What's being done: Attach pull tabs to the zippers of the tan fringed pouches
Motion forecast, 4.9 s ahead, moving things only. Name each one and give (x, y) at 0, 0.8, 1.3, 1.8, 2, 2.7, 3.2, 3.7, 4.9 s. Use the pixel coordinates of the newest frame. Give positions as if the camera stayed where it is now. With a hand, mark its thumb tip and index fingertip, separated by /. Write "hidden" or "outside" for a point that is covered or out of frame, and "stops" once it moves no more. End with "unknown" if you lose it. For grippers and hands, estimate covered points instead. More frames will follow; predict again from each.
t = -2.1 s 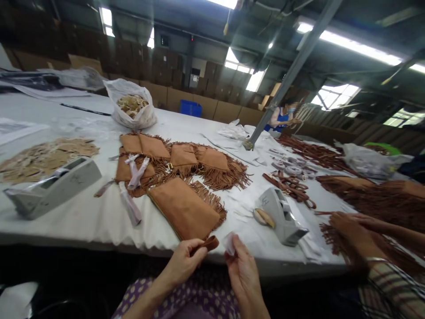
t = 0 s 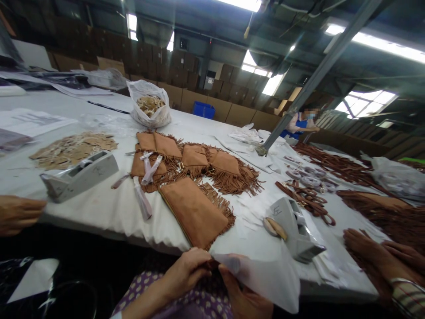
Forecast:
tan fringed pouch: (195, 211) (192, 208) (183, 212) stops
brown pull strap with gold clasp: (211, 263) (194, 276) (130, 287) (143, 285) (144, 283) (137, 285) (143, 284) (141, 283) (153, 268)
translucent white wrapping sleeve: (260, 276) (195, 289) (117, 304) (132, 300) (135, 294) (122, 305) (130, 302) (129, 303) (156, 261)
left hand: (208, 271)/(213, 274) (189, 243)/(197, 229) (146, 272)/(147, 280) (146, 292)/(147, 295) (148, 291)/(150, 288) (156, 263)/(155, 270) (163, 254)/(162, 259) (157, 265)/(158, 277) (151, 274)/(157, 259)
right hand: (222, 263)/(225, 260) (196, 256)/(190, 249) (158, 258)/(152, 259) (180, 258)/(176, 252) (166, 253)/(163, 263) (165, 249)/(165, 258) (164, 250)/(162, 263) (159, 255)/(157, 268) (154, 262)/(157, 271)

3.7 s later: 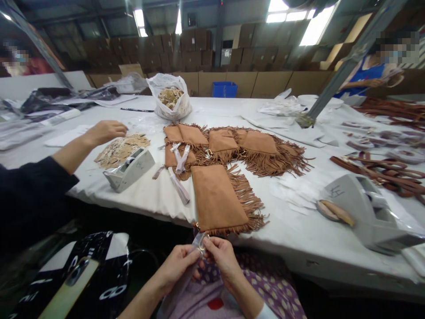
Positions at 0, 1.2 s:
brown pull strap with gold clasp: (191, 261) (199, 249)
translucent white wrapping sleeve: (184, 276) (201, 243)
left hand: (202, 247)/(205, 257) (198, 254)/(201, 241)

